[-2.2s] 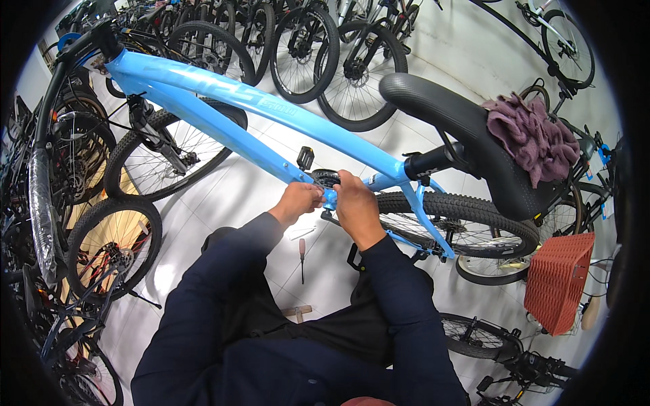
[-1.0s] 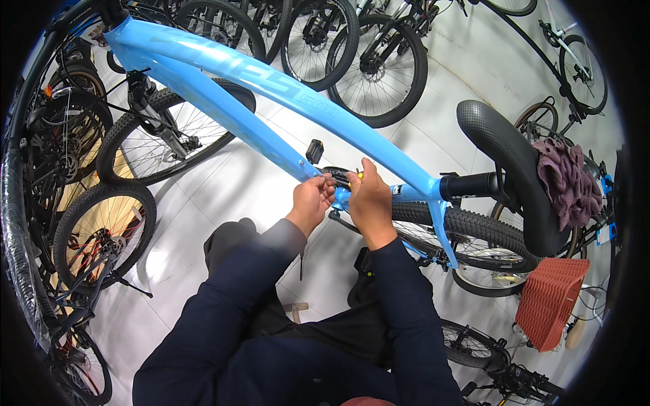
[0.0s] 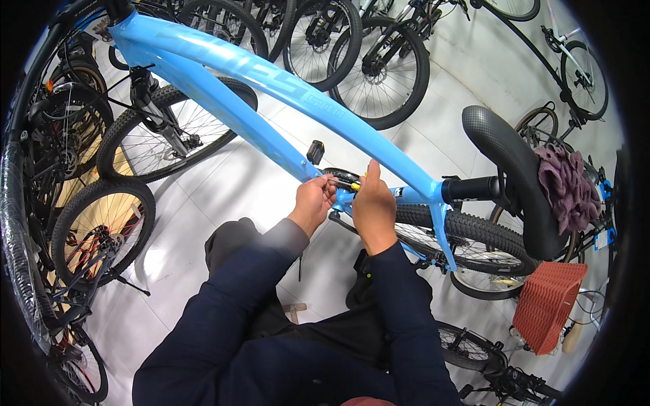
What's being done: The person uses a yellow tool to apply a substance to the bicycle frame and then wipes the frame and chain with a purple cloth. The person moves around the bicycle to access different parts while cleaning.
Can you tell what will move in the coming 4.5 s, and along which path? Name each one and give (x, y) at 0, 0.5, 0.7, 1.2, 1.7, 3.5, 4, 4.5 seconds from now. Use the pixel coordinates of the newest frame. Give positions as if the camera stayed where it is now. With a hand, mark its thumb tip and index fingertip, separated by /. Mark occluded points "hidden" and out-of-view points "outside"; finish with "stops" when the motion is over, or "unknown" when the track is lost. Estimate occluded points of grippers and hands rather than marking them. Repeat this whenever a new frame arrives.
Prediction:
yellow T-handle hex wrench: (354, 186) (358, 182) (346, 183) (358, 181) (352, 176) (357, 175) (326, 192) (298, 181)
left hand: (324, 175)/(332, 174) (322, 175)/(331, 175) (322, 175)/(332, 174) (327, 172)/(337, 173) (314, 164)/(321, 164) (320, 172)/(324, 171) (331, 203)/(330, 206) (306, 193)/(308, 198)
right hand: (362, 182)/(375, 160) (358, 181)/(366, 170) (354, 187)/(357, 180) (362, 184)/(363, 175) (350, 180)/(358, 166) (355, 176)/(359, 167) (355, 246)/(353, 237) unknown

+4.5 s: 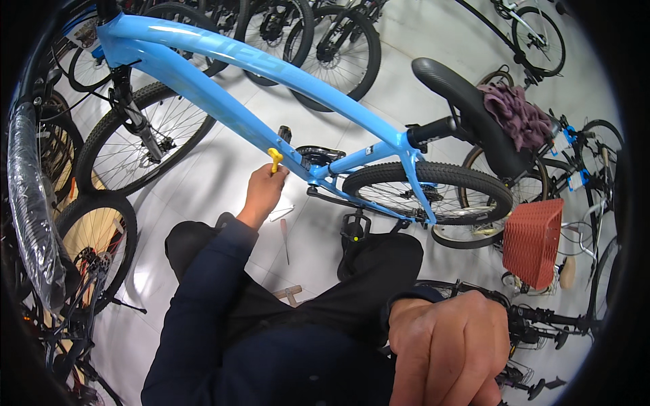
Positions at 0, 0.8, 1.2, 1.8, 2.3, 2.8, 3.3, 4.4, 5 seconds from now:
light blue mountain bicycle: (303, 81) (303, 81) (296, 73) (304, 79) (309, 85) (296, 80) (296, 78) (296, 78) (263, 67)
yellow T-handle hex wrench: (275, 160) (266, 152) (285, 158) (310, 167) (309, 204) (294, 217) (301, 218) (286, 200) (45, 268)
purple cloth: (516, 115) (507, 119) (452, 181) (438, 157) (424, 144) (413, 160) (409, 197) (358, 137) (461, 89)
left hand: (284, 171)/(286, 175) (277, 159)/(280, 167) (297, 166)/(295, 178) (320, 182)/(316, 185) (319, 219)/(315, 221) (302, 230)/(301, 238) (307, 230)/(304, 232) (299, 204)/(307, 207) (35, 263)/(62, 148)
right hand: (506, 400)/(466, 386) (493, 134)/(495, 125) (482, 172)/(477, 162) (480, 148)/(476, 141) (450, 141)/(448, 131) (433, 134)/(454, 110) (439, 182)/(452, 159) (360, 131)/(363, 115) (466, 89)/(480, 76)

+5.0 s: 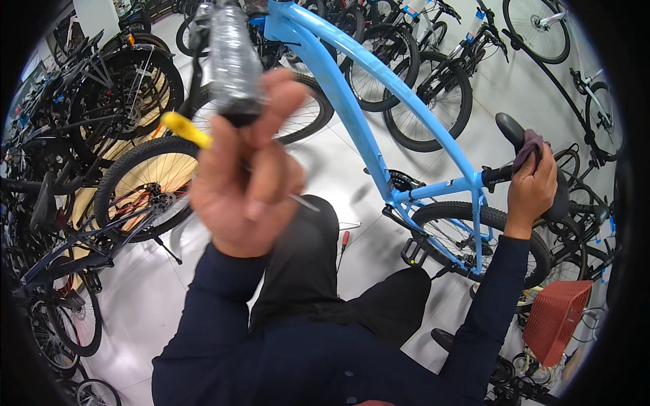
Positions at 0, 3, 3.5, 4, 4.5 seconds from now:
light blue mountain bicycle: (401, 91) (373, 92) (447, 142) (450, 149) (449, 151)
yellow T-handle hex wrench: (198, 137) hidden (413, 53) hidden hidden
purple cloth: (528, 149) (517, 278) (515, 267) (476, 266) (472, 280)
left hand: (194, 125)/(276, 68) (100, 87)/(98, 67) (435, 87)/(449, 73) (519, 102)/(509, 97) (520, 103)/(506, 95)
right hand: (532, 150)/(543, 141) (527, 283)/(529, 280) (520, 266)/(525, 264) (478, 269)/(484, 264) (477, 277)/(483, 273)

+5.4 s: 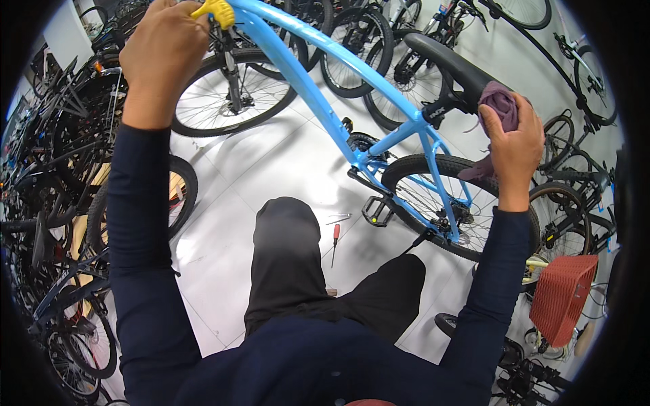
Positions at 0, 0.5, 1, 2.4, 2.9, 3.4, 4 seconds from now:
light blue mountain bicycle: (350, 61) (373, 56) (346, 22) (306, 38) (281, 56) (241, 90) (240, 127)
yellow T-handle hex wrench: (213, 12) (136, 6) (93, 12) (107, 56) (80, 81) (62, 107) (76, 114)
purple cloth: (498, 110) (519, 114) (516, 143) (479, 122) (457, 145) (398, 192) (408, 374)
right hand: (485, 106)/(511, 94) (521, 114)/(522, 95) (524, 134)/(533, 130) (467, 117)/(499, 117) (465, 122)/(458, 126) (410, 164)/(410, 178) (415, 365)/(421, 365)

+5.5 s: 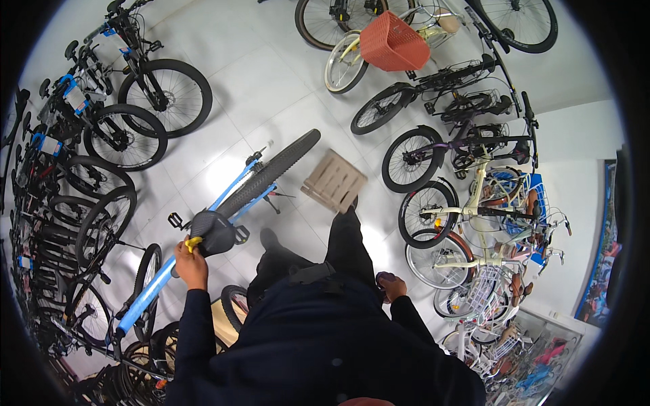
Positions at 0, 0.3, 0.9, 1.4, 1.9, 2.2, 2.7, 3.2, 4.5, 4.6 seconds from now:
light blue mountain bicycle: (168, 272) (163, 279) (160, 283) (170, 268) (171, 271) (172, 271) (172, 271) (169, 274) (174, 267) (173, 266)
yellow T-handle hex wrench: (192, 244) (192, 243) (181, 250) (199, 260) (206, 262) stops
purple cloth: (384, 279) (397, 256) (419, 212) (411, 182) (402, 159) (403, 157) (401, 156) (407, 153) (388, 115) (387, 113)
left hand: (194, 247)/(188, 236) (196, 247)/(184, 241) (186, 252)/(176, 254) (201, 261)/(185, 260) (208, 263)/(189, 260) (210, 263)/(191, 261) (210, 268)/(190, 263) stops
right hand: (382, 278)/(382, 280) (400, 253)/(399, 249) (417, 210)/(414, 208) (408, 182)/(408, 181) (396, 157)/(400, 158) (398, 159)/(403, 162) (397, 157)/(399, 159) (401, 154)/(403, 157) (382, 113)/(386, 114) (381, 111)/(385, 111)

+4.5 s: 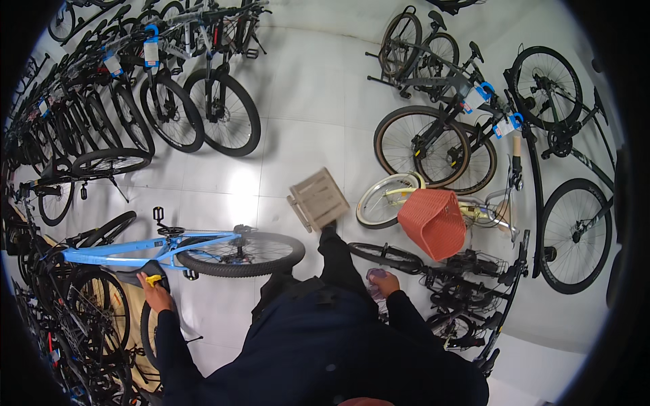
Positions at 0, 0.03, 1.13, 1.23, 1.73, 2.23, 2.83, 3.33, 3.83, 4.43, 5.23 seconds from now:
light blue mountain bicycle: (127, 258) (127, 257) (121, 259) (121, 259) (121, 259) (121, 259) (121, 259) (121, 259) (115, 257) (117, 253) (112, 250)
yellow T-handle hex wrench: (153, 280) (153, 280) (268, 314) (270, 317) (291, 269) (308, 267) (288, 277) (319, 256) hidden hidden hidden
purple cloth: (376, 280) (376, 278) (374, 207) (367, 200) (370, 144) (331, 134) (282, 139) (229, 160) (192, 178) (166, 284) (134, 283)
left hand: (153, 283)/(141, 271) (153, 283)/(141, 272) (272, 308)/(276, 314) (274, 309)/(279, 316) (294, 262)/(302, 270) (310, 262)/(313, 266) (285, 280)/(291, 279) (309, 269)/(311, 267) (296, 251)/(295, 253) (268, 255)/(272, 269) (258, 268)/(260, 277)
right hand: (370, 277)/(376, 276) (371, 275)/(378, 273) (365, 205)/(372, 201) (360, 201)/(365, 198) (362, 147)/(367, 146) (318, 132)/(324, 125) (273, 143)/(276, 131) (225, 167)/(222, 157) (190, 184)/(184, 180) (166, 279)/(157, 283) (133, 287)/(128, 279)

